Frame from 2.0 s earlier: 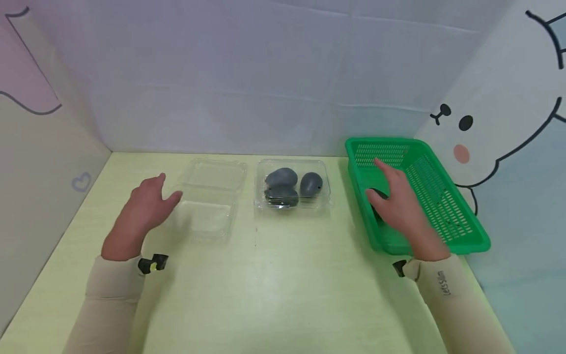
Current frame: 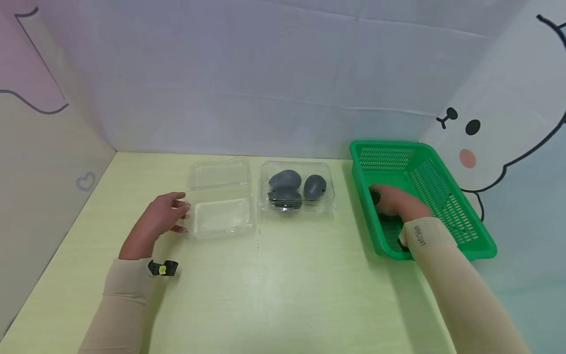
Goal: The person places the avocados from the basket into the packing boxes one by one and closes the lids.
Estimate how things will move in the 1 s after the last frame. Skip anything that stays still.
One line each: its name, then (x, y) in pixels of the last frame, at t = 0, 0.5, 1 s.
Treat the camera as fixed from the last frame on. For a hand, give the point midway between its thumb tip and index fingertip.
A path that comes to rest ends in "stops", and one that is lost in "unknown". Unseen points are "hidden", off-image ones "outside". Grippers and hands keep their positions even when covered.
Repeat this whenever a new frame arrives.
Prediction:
dark green avocado: (378, 200) (380, 195) (387, 174)
right hand: (368, 198) (372, 192) (378, 169)

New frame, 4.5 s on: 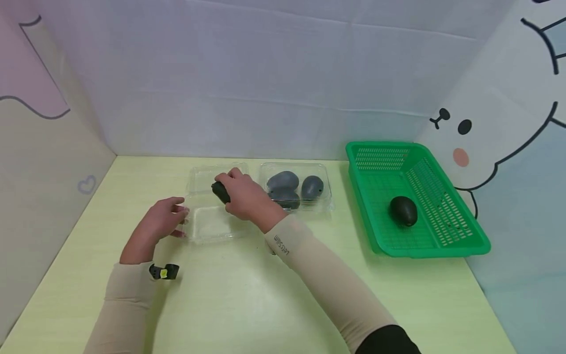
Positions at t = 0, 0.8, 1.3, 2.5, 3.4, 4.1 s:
dark green avocado: (223, 193) (222, 208) (221, 209) (221, 209) (229, 209) (229, 209)
right hand: (220, 192) (220, 205) (220, 205) (218, 206) (278, 177) (304, 172)

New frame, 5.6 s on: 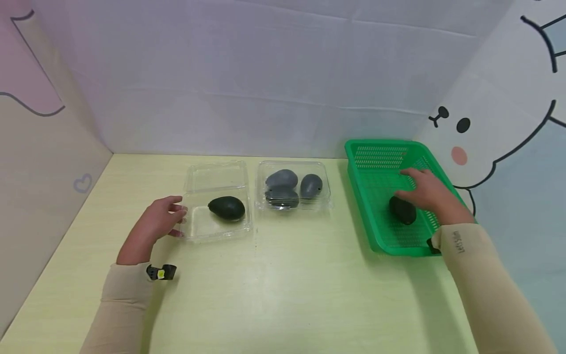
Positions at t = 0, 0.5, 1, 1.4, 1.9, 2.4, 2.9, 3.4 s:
dark green avocado: (402, 209) (402, 209) (402, 209) (402, 209) (399, 206) (399, 205) (404, 200) (396, 179)
right hand: (399, 182) (399, 182) (389, 194) (389, 200) (386, 198) (386, 199) (391, 193) (383, 172)

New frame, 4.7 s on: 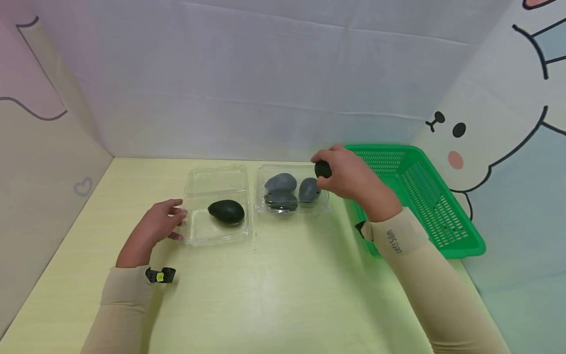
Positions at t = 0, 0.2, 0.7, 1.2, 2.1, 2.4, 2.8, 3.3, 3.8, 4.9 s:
dark green avocado: (325, 170) (321, 170) (294, 175) (239, 192) (202, 220) (200, 224) (199, 225) (204, 227) (206, 227) (203, 223)
right hand: (316, 172) (313, 171) (285, 176) (232, 193) (195, 221) (194, 225) (193, 227) (194, 226) (195, 226) (210, 196)

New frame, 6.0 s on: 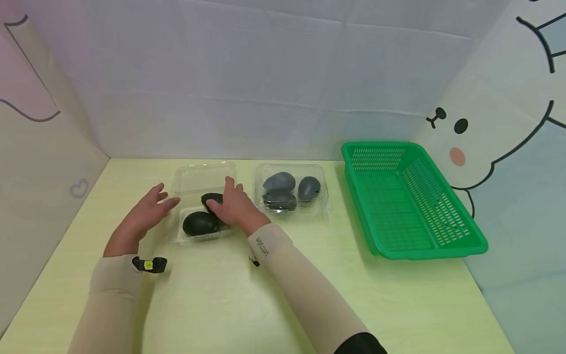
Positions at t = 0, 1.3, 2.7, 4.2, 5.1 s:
left hand: (168, 190) (159, 167) (156, 166) (169, 224) (174, 231)
right hand: (217, 188) (222, 165) (214, 167) (218, 217) (223, 229)

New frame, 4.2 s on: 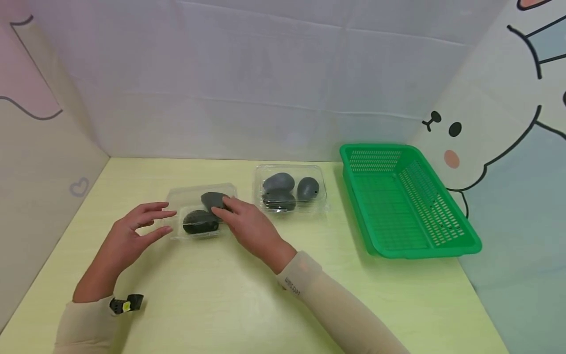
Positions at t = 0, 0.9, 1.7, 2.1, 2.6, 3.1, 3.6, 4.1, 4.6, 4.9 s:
left hand: (171, 222) (176, 229) (175, 230) (173, 225) (160, 214) (165, 220) (166, 222) (166, 223) (168, 227) (169, 227)
right hand: (219, 216) (224, 227) (224, 225) (224, 224) (224, 222) (224, 221) (226, 219) (239, 219) (240, 226) (238, 227)

